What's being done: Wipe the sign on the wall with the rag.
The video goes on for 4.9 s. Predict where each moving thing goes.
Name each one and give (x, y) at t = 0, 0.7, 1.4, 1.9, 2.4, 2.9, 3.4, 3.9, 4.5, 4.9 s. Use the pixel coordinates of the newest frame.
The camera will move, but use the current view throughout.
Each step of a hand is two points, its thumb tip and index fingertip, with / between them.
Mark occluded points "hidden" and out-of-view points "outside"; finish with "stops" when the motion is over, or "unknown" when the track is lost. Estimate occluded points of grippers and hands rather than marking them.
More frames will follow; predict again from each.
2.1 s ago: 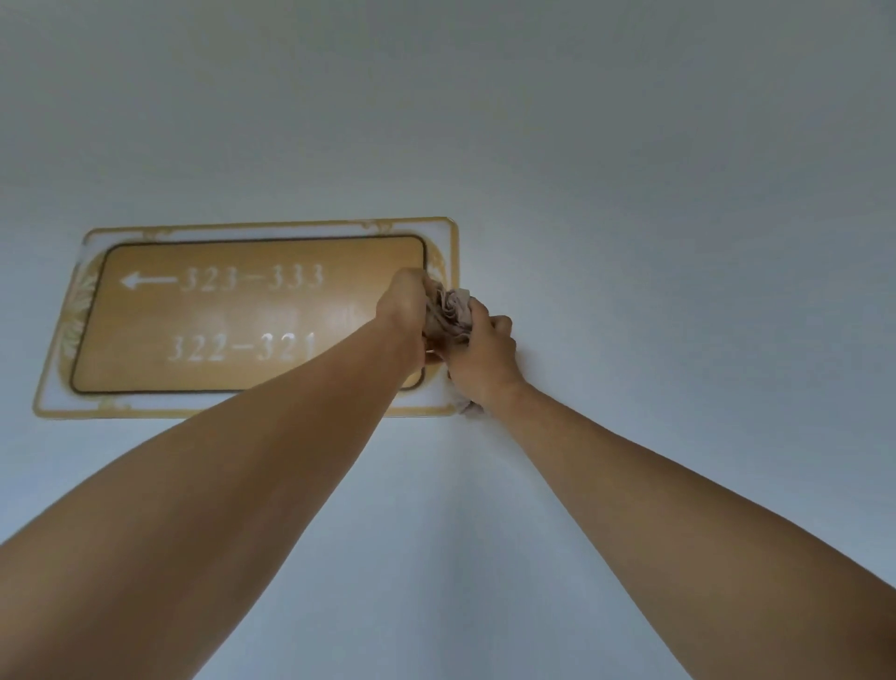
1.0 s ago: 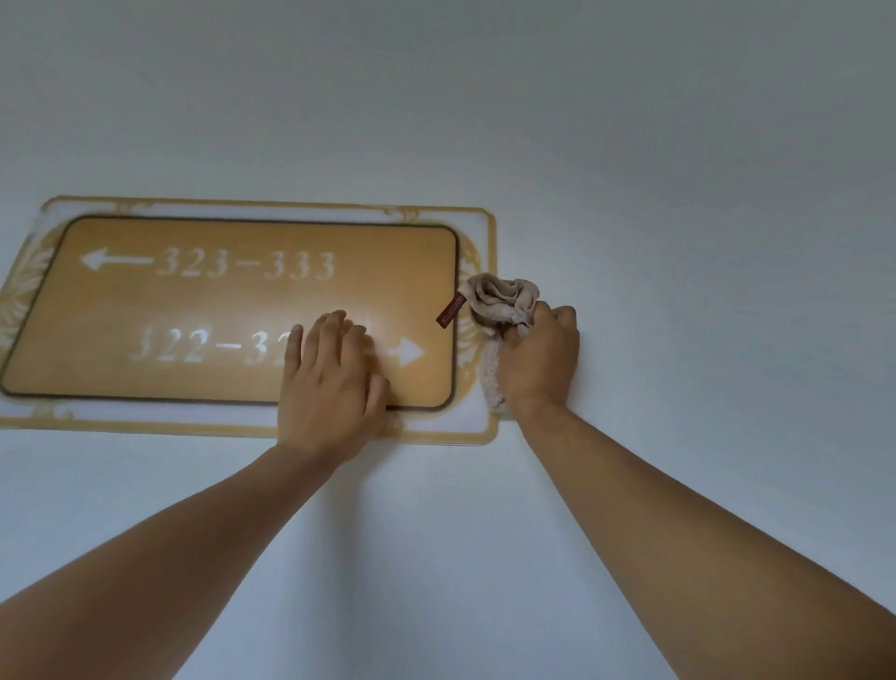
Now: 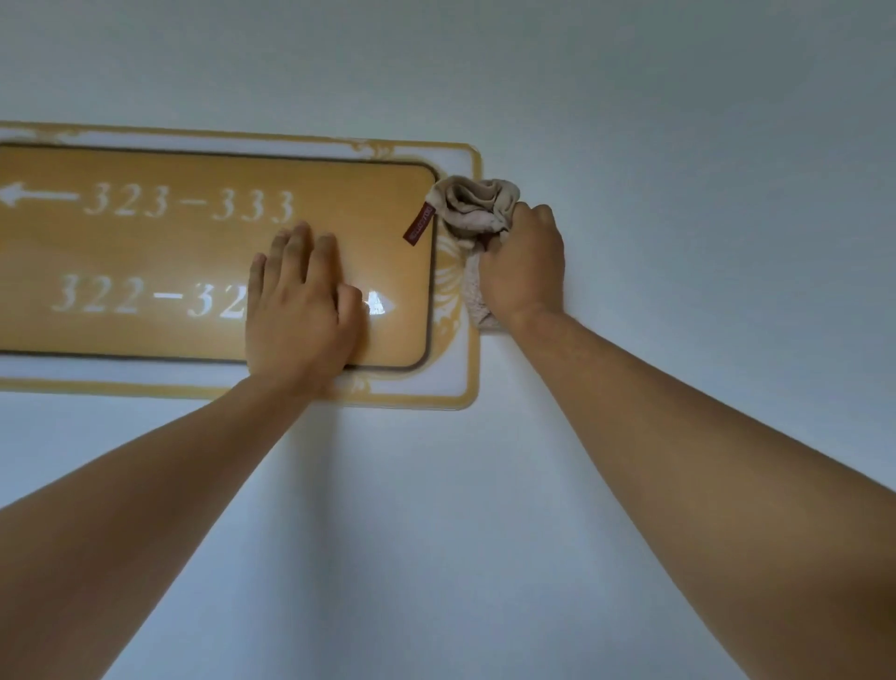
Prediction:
beige cleaning rag: (476, 222) (474, 393) (211, 397) outside outside outside outside outside outside (105, 103)
left hand: (341, 288)/(323, 242) (307, 427)/(296, 362) outside outside outside outside outside outside outside outside/(1, 157)
right hand: (498, 240)/(502, 223) (488, 419)/(499, 398) (202, 415)/(253, 407) outside outside outside outside outside outside/(9, 69) (99, 95)/(128, 80)

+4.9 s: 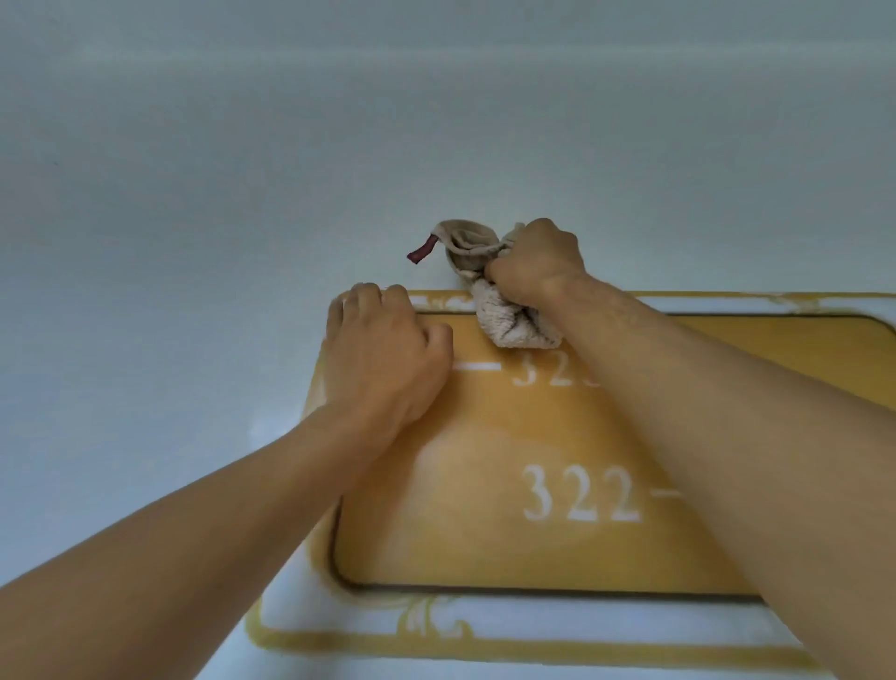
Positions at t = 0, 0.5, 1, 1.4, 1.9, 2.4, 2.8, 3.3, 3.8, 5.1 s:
beige cleaning rag: (486, 269) (668, 271) (886, 285) outside outside outside outside outside outside outside
left hand: (426, 327)/(404, 326) (688, 325)/(641, 295) outside/(825, 311) outside/(837, 332) outside outside outside outside outside outside/(894, 378)
right hand: (495, 263)/(510, 248) (685, 263)/(685, 247) (889, 275)/outside outside outside outside outside outside outside outside

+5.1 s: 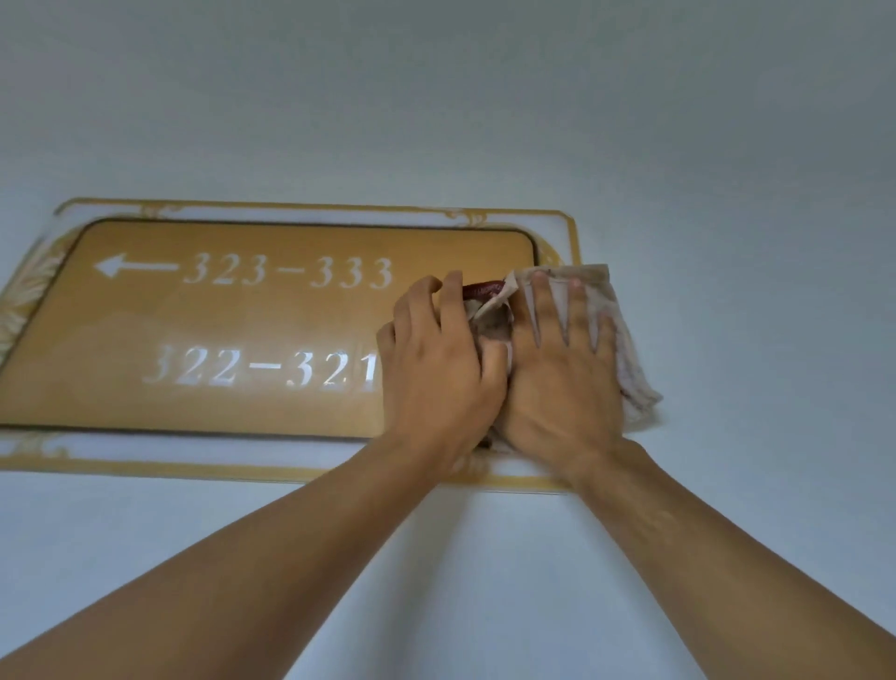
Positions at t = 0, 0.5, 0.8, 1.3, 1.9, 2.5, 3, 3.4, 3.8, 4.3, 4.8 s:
beige cleaning rag: (560, 344) (525, 226) (512, 252) (483, 413) (461, 356) (441, 236) (427, 259) (400, 349) (382, 410) (373, 316) (370, 215)
left hand: (481, 338)/(453, 278) (435, 327)/(433, 289) (424, 328)/(414, 297) (365, 480)/(369, 430) (349, 373)/(343, 354) (330, 346)/(327, 324) (323, 348)/(328, 320) (272, 419)/(283, 384) (227, 431)/(240, 404) (206, 399)/(221, 361) (229, 407)/(247, 372)
right hand: (476, 362)/(521, 281) (477, 217)/(510, 182) (465, 250)/(494, 201) (407, 425)/(445, 351) (389, 368)/(420, 292) (374, 227)/(416, 181) (363, 253)/(398, 197) (330, 359)/(364, 284) (306, 430)/(346, 353) (306, 318)/(341, 255) (306, 208)/(346, 169)

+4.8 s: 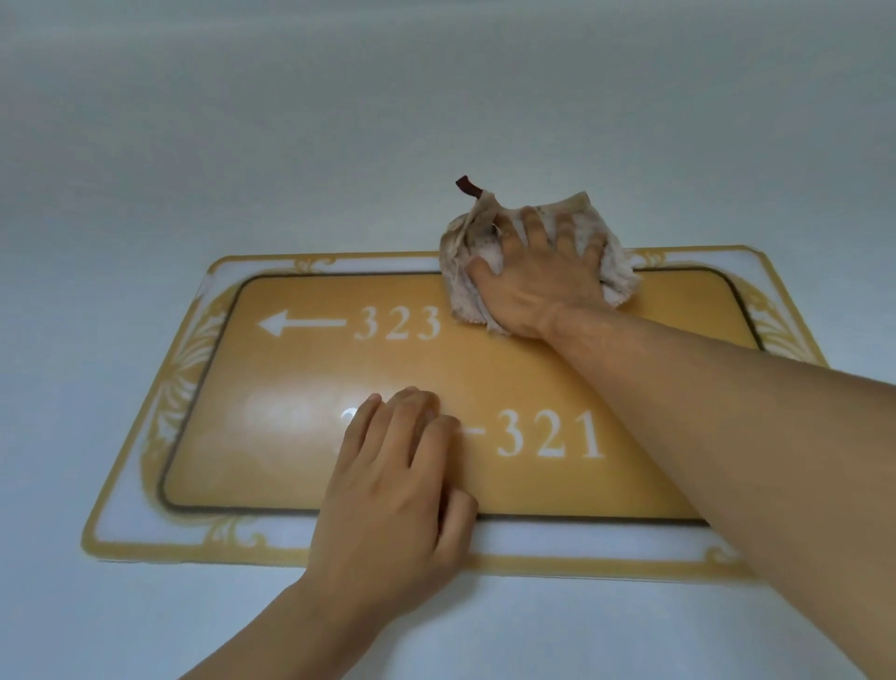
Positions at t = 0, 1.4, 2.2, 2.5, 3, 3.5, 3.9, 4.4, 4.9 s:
beige cleaning rag: (535, 258) (472, 439) (446, 263) (440, 287) (402, 435) (378, 464) (378, 316) (360, 264) (285, 393)
left hand: (443, 482)/(445, 438) (289, 455)/(288, 422) (326, 371)/(324, 345) (322, 376)/(316, 351) (259, 459)/(273, 419) (147, 418)/(161, 379) (179, 348)/(185, 330) (151, 341)/(176, 332) (100, 435)/(140, 379)
right hand: (475, 255)/(502, 212) (402, 465)/(419, 374) (380, 266)/(413, 220) (374, 304)/(400, 241) (324, 463)/(365, 373) (293, 478)/(343, 397) (302, 322)/(344, 265) (289, 269)/(331, 225) (205, 415)/(253, 338)

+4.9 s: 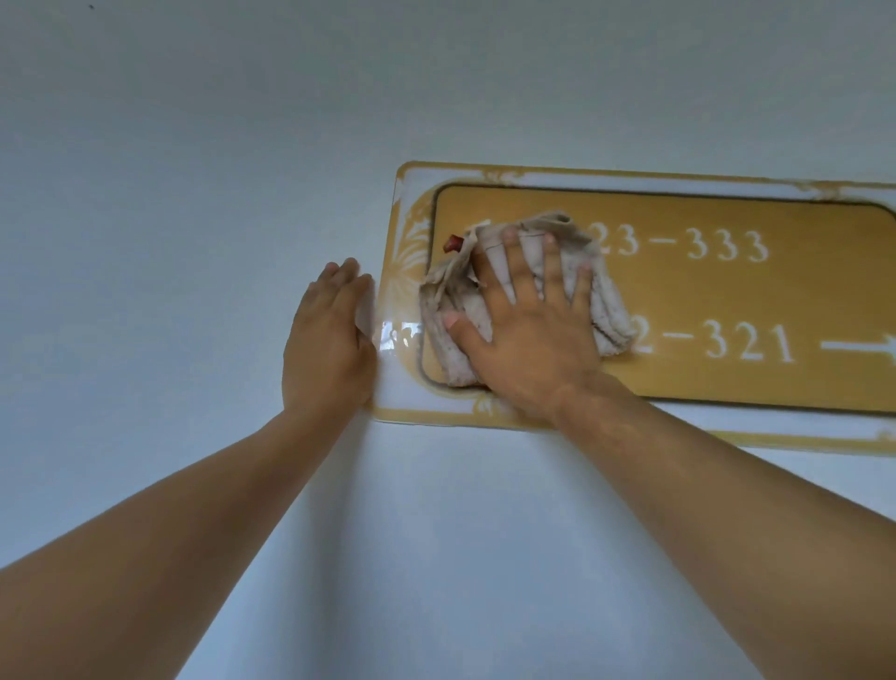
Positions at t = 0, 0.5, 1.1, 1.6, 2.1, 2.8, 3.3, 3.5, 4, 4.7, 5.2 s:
beige cleaning rag: (521, 294) (500, 353) (446, 175) (439, 187) (431, 263) (442, 361) (447, 339) (455, 335) (472, 214) (479, 189) (476, 190)
left hand: (344, 323)/(361, 276) (346, 339)/(356, 302) (336, 252)/(333, 229) (321, 259)/(321, 239) (314, 304)/(313, 264) (316, 350)/(302, 300) (317, 304)/(312, 272) (330, 250)/(332, 253) (496, 211)/(496, 173) (507, 185)/(492, 142) (512, 188)/(496, 149)
right hand: (455, 309)/(479, 243) (430, 373)/(452, 302) (385, 181)/(403, 132) (388, 199)/(393, 149) (384, 299)/(385, 242) (380, 401)/(387, 325) (382, 392)/(382, 311) (381, 386)/(383, 311) (403, 239)/(433, 170) (417, 233)/(420, 154) (416, 247)/(422, 167)

